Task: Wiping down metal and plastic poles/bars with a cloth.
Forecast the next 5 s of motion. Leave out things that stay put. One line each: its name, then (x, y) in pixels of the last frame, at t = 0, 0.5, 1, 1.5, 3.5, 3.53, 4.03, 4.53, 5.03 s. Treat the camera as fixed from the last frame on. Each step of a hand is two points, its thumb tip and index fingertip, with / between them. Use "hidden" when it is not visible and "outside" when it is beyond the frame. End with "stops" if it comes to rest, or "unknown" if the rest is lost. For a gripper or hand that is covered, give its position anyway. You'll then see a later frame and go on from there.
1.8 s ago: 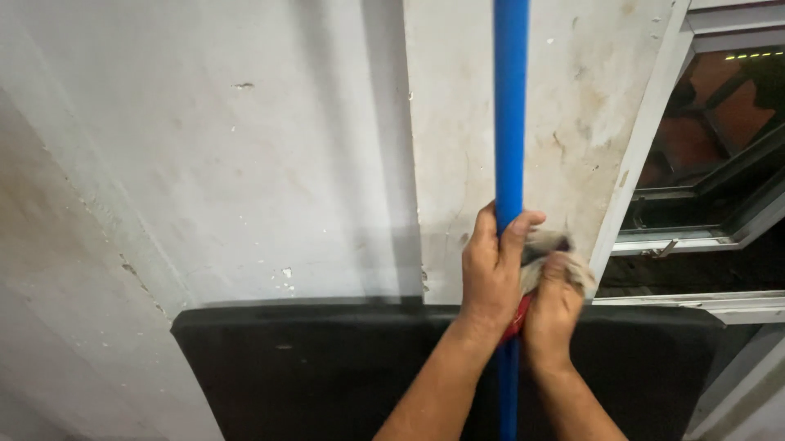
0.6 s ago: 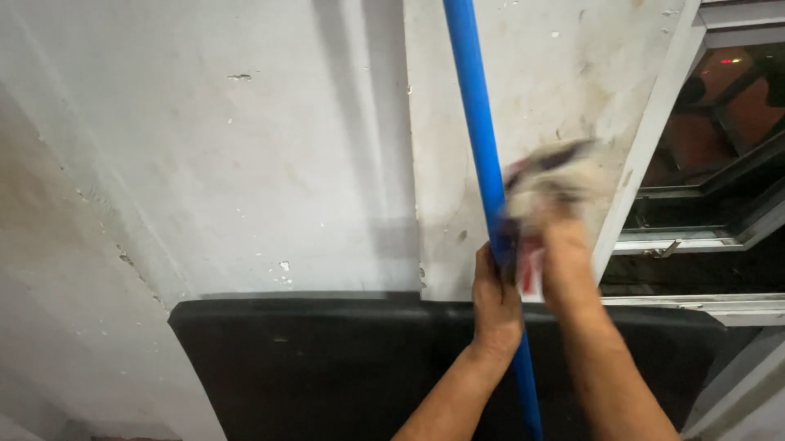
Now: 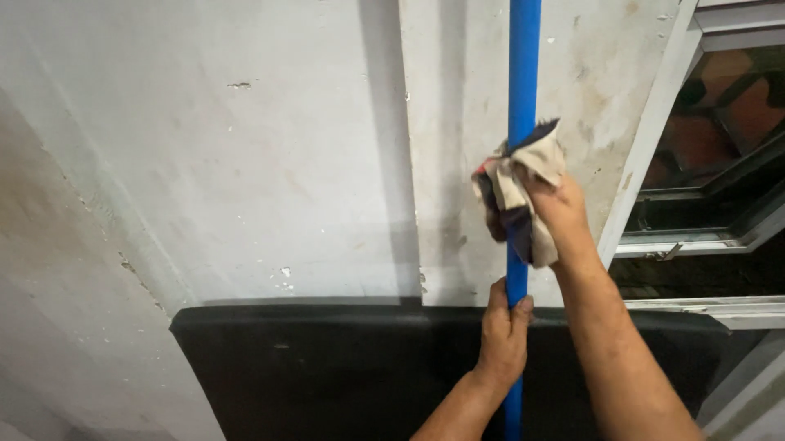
blue plastic pipe: (519, 227) (534, 226) (526, 231) (530, 238) (434, 288) (436, 289) (429, 279) (412, 277) (423, 312)
beige, purple and red cloth: (520, 190) (527, 218) (519, 236) (528, 198) (451, 302) (457, 302) (424, 293) (375, 267) (435, 337)
left hand: (527, 298)/(516, 279) (531, 327)/(520, 309) (540, 320)/(528, 295) (550, 285)/(524, 264) (462, 303)/(486, 290) (474, 311)/(488, 293) (477, 323)/(491, 310) (522, 341)/(514, 334) (533, 384)/(526, 358)
right hand: (524, 173)/(515, 165) (529, 196)/(532, 185) (524, 218)/(522, 205) (524, 182)/(529, 160) (455, 318)/(464, 262) (462, 319)/(467, 275) (433, 308)/(439, 267) (392, 284)/(387, 235) (448, 348)/(426, 317)

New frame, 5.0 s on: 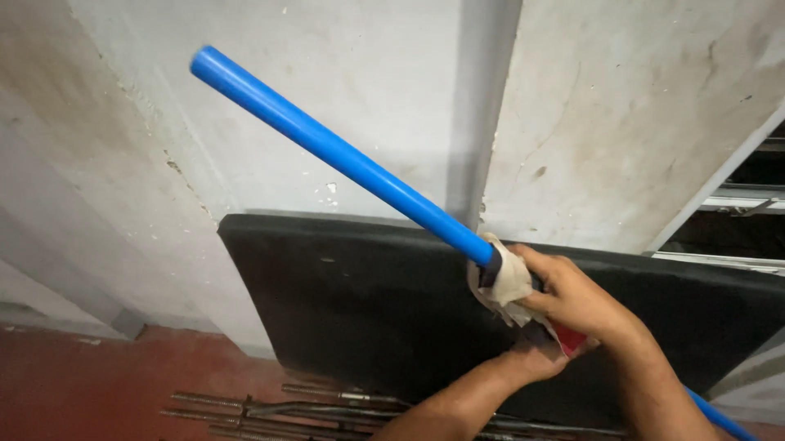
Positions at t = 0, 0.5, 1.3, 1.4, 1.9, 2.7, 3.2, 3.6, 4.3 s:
blue plastic pipe: (485, 254) (513, 259) (577, 245) (597, 241) (620, 268) (701, 293) (689, 316) (694, 320) (670, 348)
beige, purple and red cloth: (505, 284) (532, 286) (568, 256) (578, 240) (561, 232) (598, 223) (642, 233) (592, 197) (531, 219)
left hand: (594, 338)/(587, 311) (601, 324)/(604, 313) (610, 293)/(617, 275) (613, 278)/(622, 262) (659, 308)/(655, 276) (616, 269)/(604, 198) (594, 213)/(580, 182) (550, 227)/(599, 199) (532, 250)/(568, 228)
right hand: (521, 298)/(497, 262) (550, 299)/(532, 259) (575, 276)/(575, 239) (589, 247)/(596, 220) (577, 240)/(577, 190) (614, 227)/(622, 216) (657, 226)/(646, 212) (604, 215)/(594, 157) (536, 212)/(506, 203)

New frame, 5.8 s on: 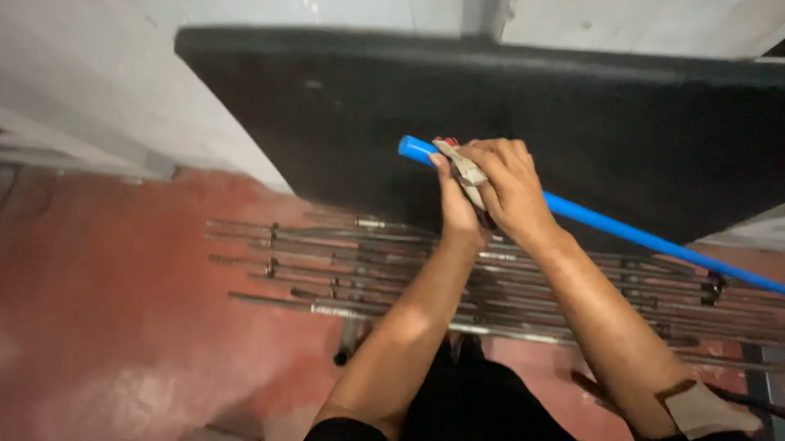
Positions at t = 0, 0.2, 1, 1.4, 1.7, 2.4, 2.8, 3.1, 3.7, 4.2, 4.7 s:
blue plastic pipe: (591, 218) (576, 236) (486, 225) (471, 213) (477, 225) (486, 235) (486, 241) (468, 236) (469, 247) (464, 239) (474, 234)
beige, purple and red cloth: (464, 169) (439, 198) (352, 199) (363, 194) (404, 209) (422, 222) (445, 232) (428, 229) (437, 242) (418, 231) (435, 230)
left hand: (429, 163)/(468, 141) (405, 188)/(437, 171) (331, 197)/(368, 190) (312, 194)/(353, 184) (311, 207)/(343, 201) (406, 236)/(407, 212) (382, 237)/(391, 226) (400, 242)/(405, 226) (404, 245)/(412, 233) (387, 238)/(392, 226) (387, 234)/(388, 224)
right hand: (477, 177)/(462, 151) (455, 204)/(442, 184) (367, 217)/(351, 194) (378, 213)/(359, 192) (409, 229)/(399, 200) (415, 234)/(414, 220) (442, 243)/(442, 229) (427, 235)/(426, 229) (434, 245)/(434, 242) (420, 238)/(415, 226) (435, 238)/(432, 227)

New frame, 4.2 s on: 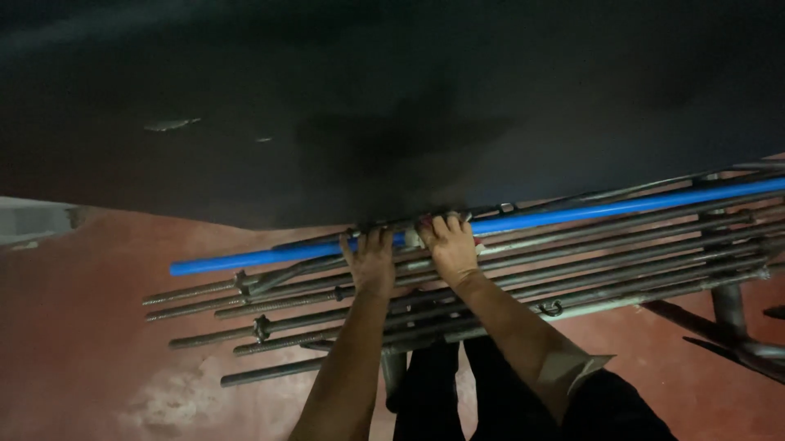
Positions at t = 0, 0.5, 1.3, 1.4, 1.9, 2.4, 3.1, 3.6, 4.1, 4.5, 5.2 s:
blue plastic pipe: (491, 227) (502, 216) (523, 199) stops
beige, purple and red cloth: (427, 232) (450, 224) (472, 264) (477, 277) (490, 286) (494, 290) (495, 297) (500, 301) (517, 304) (520, 308) (566, 315)
dark metal bar with bent ends and hook: (540, 306) (540, 306) (540, 306) (540, 306) (540, 306) (554, 300) (561, 305) (594, 320) (691, 380) outside hidden
left hand: (385, 251)/(388, 232) (382, 246)/(381, 231) (432, 270)/(423, 265) (442, 282)/(432, 280) (456, 319)/(451, 297) (453, 313)/(451, 291) (459, 321)/(450, 297) (466, 316)/(457, 300) (495, 310)/(499, 298) (505, 309)/(505, 300) (543, 346)/(556, 306)
right hand: (432, 241)/(421, 225) (452, 235)/(444, 220) (472, 275)/(467, 262) (480, 284)/(471, 268) (499, 307)/(486, 286) (497, 307)/(494, 287) (502, 304)/(495, 287) (502, 305)/(499, 293) (522, 307)/(510, 294) (528, 310)/(513, 294) (587, 322)/(558, 297)

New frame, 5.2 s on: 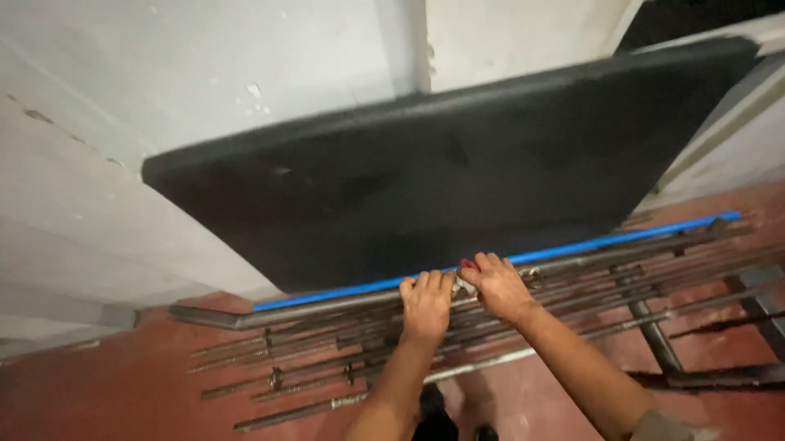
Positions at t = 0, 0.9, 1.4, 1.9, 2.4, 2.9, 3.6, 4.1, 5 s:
beige, purple and red cloth: (466, 279) (486, 223) (600, 160) (630, 139) (701, 57) outside outside outside outside
dark metal bar with bent ends and hook: (525, 272) (487, 218) (609, 105) (659, 91) (658, 91) (644, 88) (757, 57) (689, 60) (595, 18)
left hand: (448, 287)/(452, 269) (467, 213)/(465, 202) (606, 108)/(654, 34) (703, 68)/outside (648, 59)/(615, 22) (633, 94)/(619, 60) (708, 87)/(687, 98) (657, 73)/(625, 89) (586, 92)/(576, 99)
right hand: (476, 282)/(462, 271) (483, 232)/(475, 207) (579, 154)/(590, 121) (601, 121)/(605, 89) outside outside outside outside unknown

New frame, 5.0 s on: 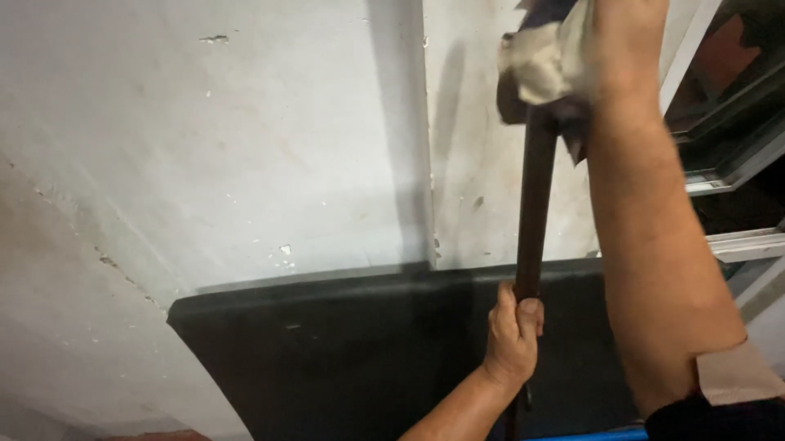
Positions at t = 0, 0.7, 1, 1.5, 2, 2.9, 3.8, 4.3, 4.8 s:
beige, purple and red cloth: (546, 67) (523, 88) (531, 93) (533, 176) (577, 202) (568, 279) (653, 208) (739, 41) hidden
dark metal bar with bent ends and hook: (530, 257) (519, 258) (524, 262) (536, 279) (554, 284) (556, 277) (619, 293) (622, 274) (661, 274)
left hand: (533, 295)/(531, 293) (525, 295)/(524, 292) (541, 274)/(511, 240) (558, 224)/(516, 169) (604, 213)/(554, 170) (547, 197)/(562, 211) (619, 200)/(606, 146) outside outside
right hand: outside (514, 31)/(526, 41) (527, 39)/(541, 38) (526, 145)/(533, 138) (561, 211)/(566, 204) (588, 272)/(577, 240) (642, 211)/(645, 181) (736, 1)/(711, 7) outside

